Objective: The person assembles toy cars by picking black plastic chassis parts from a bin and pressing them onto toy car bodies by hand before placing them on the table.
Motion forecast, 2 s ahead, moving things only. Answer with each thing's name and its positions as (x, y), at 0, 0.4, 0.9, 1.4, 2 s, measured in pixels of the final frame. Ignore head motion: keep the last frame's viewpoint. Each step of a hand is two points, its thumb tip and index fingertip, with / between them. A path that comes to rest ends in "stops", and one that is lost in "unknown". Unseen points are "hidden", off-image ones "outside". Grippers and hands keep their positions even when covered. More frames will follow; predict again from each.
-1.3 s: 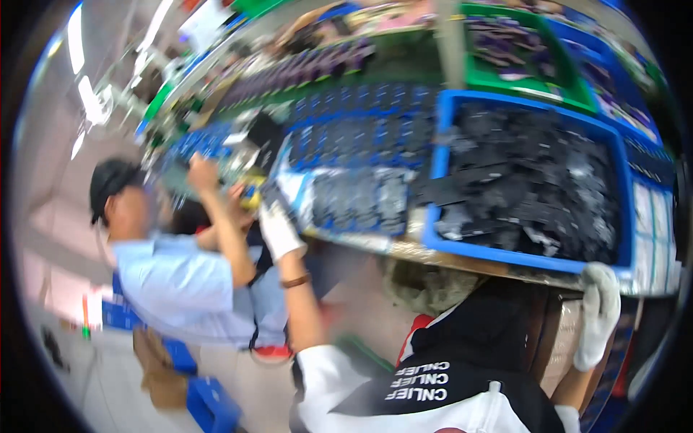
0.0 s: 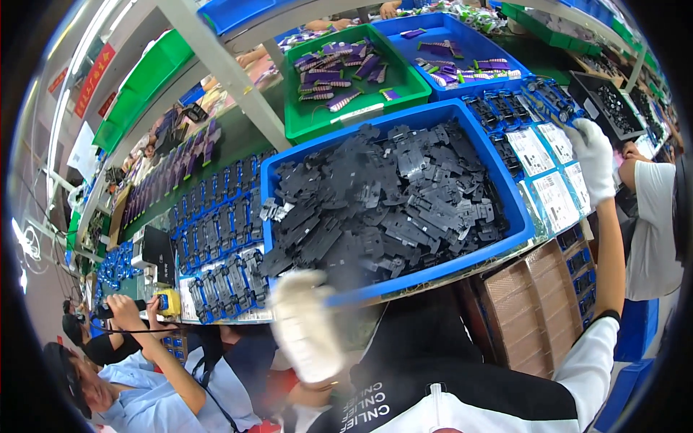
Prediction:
blue toy car body: (552, 103) (379, 267) (342, 300) (361, 302) (369, 298)
black plastic chassis plate: hidden hidden (421, 162) (415, 269) (393, 261)
left hand: (286, 303)/(290, 276) (351, 275)/(368, 244) (298, 296)/(331, 269) (314, 282)/(362, 255) (321, 287)/(359, 257)
right hand: (568, 132)/(571, 130) (443, 283)/(441, 266) (407, 140)/(407, 120) (453, 299)/(454, 304) (420, 290)/(400, 256)

